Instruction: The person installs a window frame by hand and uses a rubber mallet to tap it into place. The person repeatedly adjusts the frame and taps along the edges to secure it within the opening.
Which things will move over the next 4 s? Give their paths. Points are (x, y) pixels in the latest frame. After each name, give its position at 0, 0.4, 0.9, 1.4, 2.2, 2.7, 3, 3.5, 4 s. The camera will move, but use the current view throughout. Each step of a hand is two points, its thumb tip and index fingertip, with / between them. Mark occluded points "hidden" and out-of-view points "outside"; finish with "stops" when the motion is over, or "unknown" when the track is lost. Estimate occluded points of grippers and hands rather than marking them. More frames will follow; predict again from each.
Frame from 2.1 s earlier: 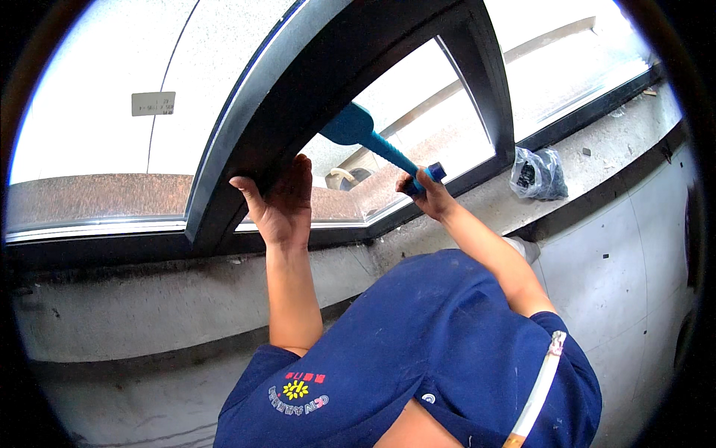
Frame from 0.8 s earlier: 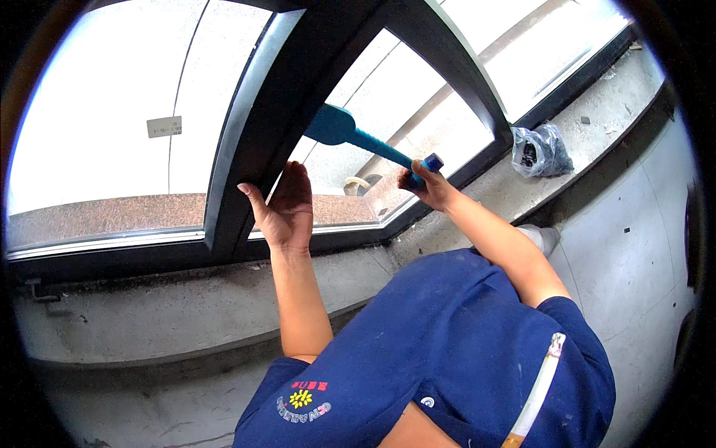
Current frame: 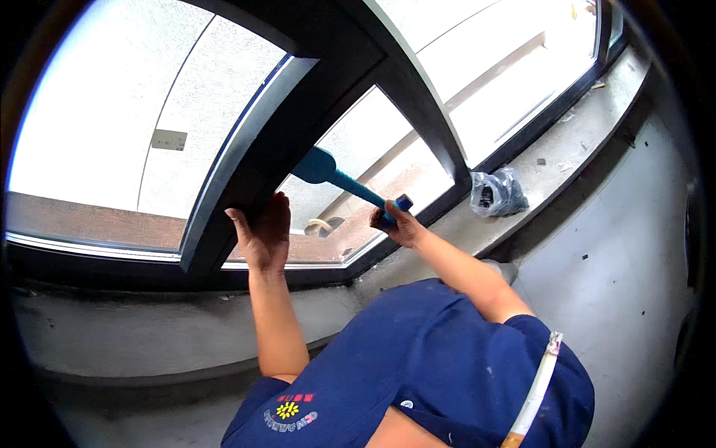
blue glazing mallet with paddle end: (351, 186) (381, 199) (509, 258) (595, 301) (644, 271) (550, 218) (463, 218) (342, 258) (320, 246)
small black plastic spacer: hidden hidden hidden hidden hidden (424, 235) (350, 264) (295, 269) (288, 263)
left hand: (227, 212)/(258, 188) (233, 217)/(257, 199) (384, 215)/(392, 215) (484, 209)/(484, 209) (482, 200)/(479, 203) (427, 231)/(426, 230) (353, 264)/(353, 261) (295, 270)/(294, 271) (290, 265)/(290, 265)
right hand: (391, 202)/(381, 210) (425, 214)/(417, 221) (538, 268)/(538, 262) (599, 300)/(601, 307) (634, 273)/(640, 279) (571, 215)/(572, 211) (486, 210)/(490, 201) (364, 251)/(369, 234) (334, 232)/(348, 217)

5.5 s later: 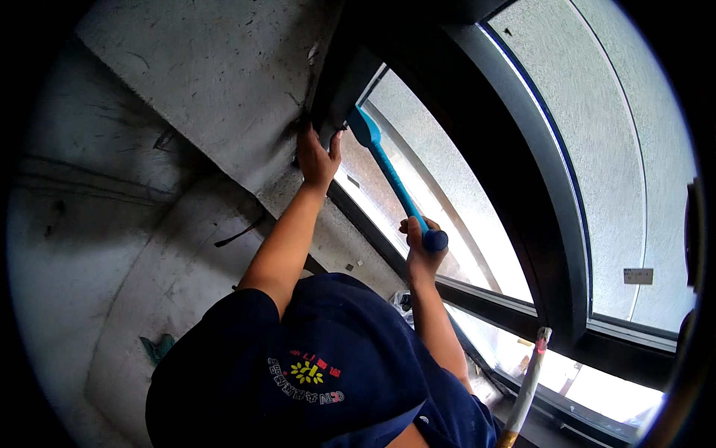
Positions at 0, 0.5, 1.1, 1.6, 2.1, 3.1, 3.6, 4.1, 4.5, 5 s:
blue glazing mallet with paddle end: (393, 178) (395, 177) (397, 177) (397, 177) (393, 177) (390, 266) (397, 325) (395, 366) (379, 407) (368, 408)
left hand: (342, 134)/(311, 118) (342, 130)/(310, 117) (343, 130)/(312, 115) (342, 129)/(313, 114) (344, 130)/(315, 118) (362, 157)/(355, 152) (379, 203)/(371, 205) (403, 283)/(401, 278) (393, 287)/(392, 285) (399, 290)/(398, 288)
right hand: (410, 219)/(413, 219) (415, 218)/(417, 218) (418, 216)/(420, 217) (414, 215)/(417, 214) (411, 216)/(413, 215) (403, 300)/(409, 297) (396, 350)/(396, 350) (393, 384)/(393, 383) (375, 422)/(374, 423) (366, 422)/(365, 423)

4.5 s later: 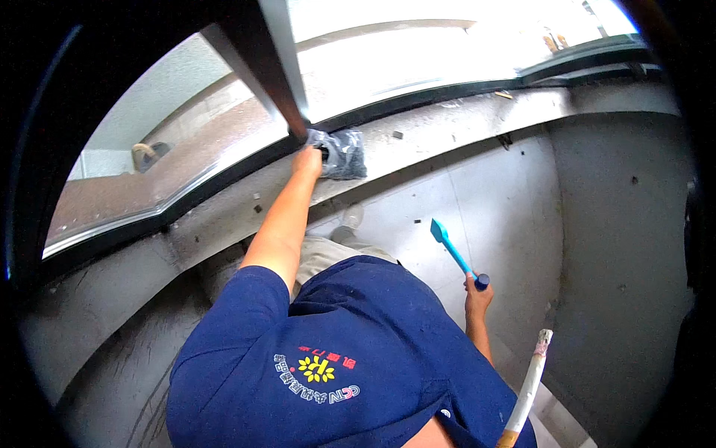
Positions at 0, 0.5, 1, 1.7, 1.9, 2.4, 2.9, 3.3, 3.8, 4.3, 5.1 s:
blue glazing mallet with paddle end: (456, 255) (453, 264) (443, 218) (422, 217) (427, 217) (440, 218) (435, 205) (440, 197) (438, 192) (378, 219) (220, 226)
small black plastic spacer: hidden hidden (312, 199) (271, 142) (257, 109) (263, 106) hidden hidden hidden hidden (261, 111)
left hand: (315, 159)/(315, 158) (316, 156)/(316, 155) (309, 205)/(316, 199) (280, 147)/(281, 142) (268, 113)/(267, 109) (279, 110)/(272, 117) (319, 91)/(272, 116) (310, 96)/(277, 110) (309, 107)/(271, 115) (285, 128)/(268, 115) (220, 278)/(226, 241)
right hand: (468, 274)/(472, 274) (465, 280)/(469, 279) (459, 231)/(462, 231) (454, 244)/(459, 244) (460, 247)/(465, 248) (455, 232)/(461, 230) (450, 212)/(455, 213) (455, 204)/(460, 204) (458, 202)/(460, 197) (394, 272)/(390, 236) (219, 270)/(203, 244)

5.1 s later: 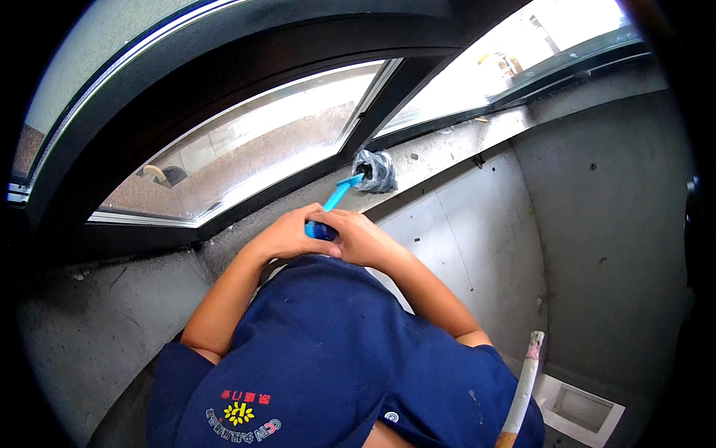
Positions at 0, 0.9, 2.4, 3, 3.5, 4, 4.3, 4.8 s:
blue glazing mallet with paddle end: (335, 200) (323, 168) (314, 158) (312, 156) (312, 155) (313, 157) (313, 157) (316, 189)
left hand: (336, 249)/(327, 222) (314, 218)/(309, 212) (295, 192)/(289, 182) (286, 188)/(285, 178) (285, 189)/(285, 178) (287, 190)/(287, 179) (287, 191)/(287, 180) (301, 222)/(296, 216)
right hand: (329, 246)/(314, 219) (352, 127)/(400, 110) (360, 122)/(405, 113) (363, 121)/(408, 112) (361, 121)/(406, 111) (361, 123)/(402, 112) (359, 122)/(400, 111) (355, 209)/(362, 196)

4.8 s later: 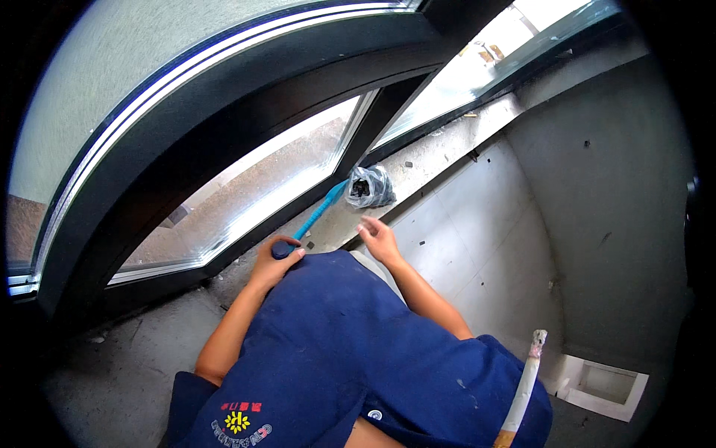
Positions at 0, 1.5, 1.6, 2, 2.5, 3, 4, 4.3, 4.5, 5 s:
blue glazing mallet with paddle end: (314, 217) (446, 324) (447, 324) (460, 297) (492, 267) (503, 226) (490, 215) (495, 205) (520, 175) (562, 117)
small black plastic spacer: hidden hidden hidden hidden hidden hidden hidden (392, 164) (455, 112) (547, 138)
left hand: (304, 252)/(298, 246) (343, 213)/(329, 206) (345, 211)/(332, 204) (349, 189)/(346, 184) (336, 196)/(331, 198) (346, 191)/(342, 194) (351, 198)/(344, 193) (396, 160)/(392, 156) (459, 115)/(454, 109) (546, 133)/(545, 134)
right hand: (356, 230)/(361, 215) (439, 331)/(443, 331) (440, 332)/(444, 331) (458, 308)/(458, 307) (490, 277)/(491, 277) (506, 238)/(508, 235) (495, 226)/(495, 222) (501, 214)/(502, 213) (527, 189)/(528, 186) (564, 142)/(561, 134)

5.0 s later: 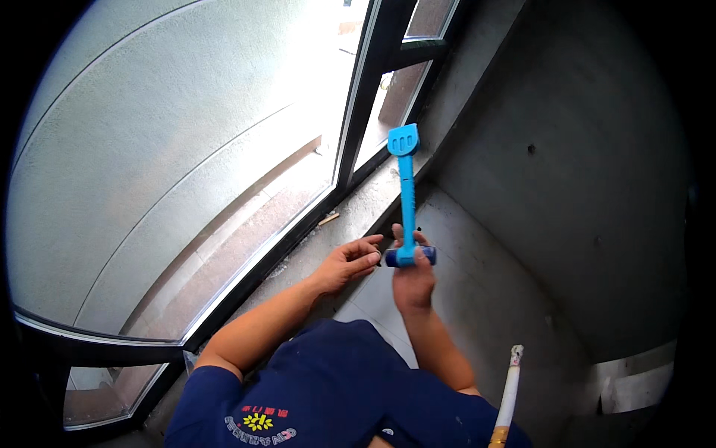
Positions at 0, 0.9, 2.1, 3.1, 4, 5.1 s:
blue glazing mallet with paddle end: (407, 196) (333, 240) (352, 101) outside outside outside
small black plastic spacer: (378, 260) hidden hidden (390, 29) (389, 4) hidden
left hand: (372, 254)/(374, 253) (342, 244)/(345, 247) (340, 140)/(320, 72) outside outside outside
right hand: (419, 249)/(416, 231) (344, 255)/(341, 233) (372, 74)/(367, 76) (386, 30)/(388, 24) (389, 3)/(391, 2) outside

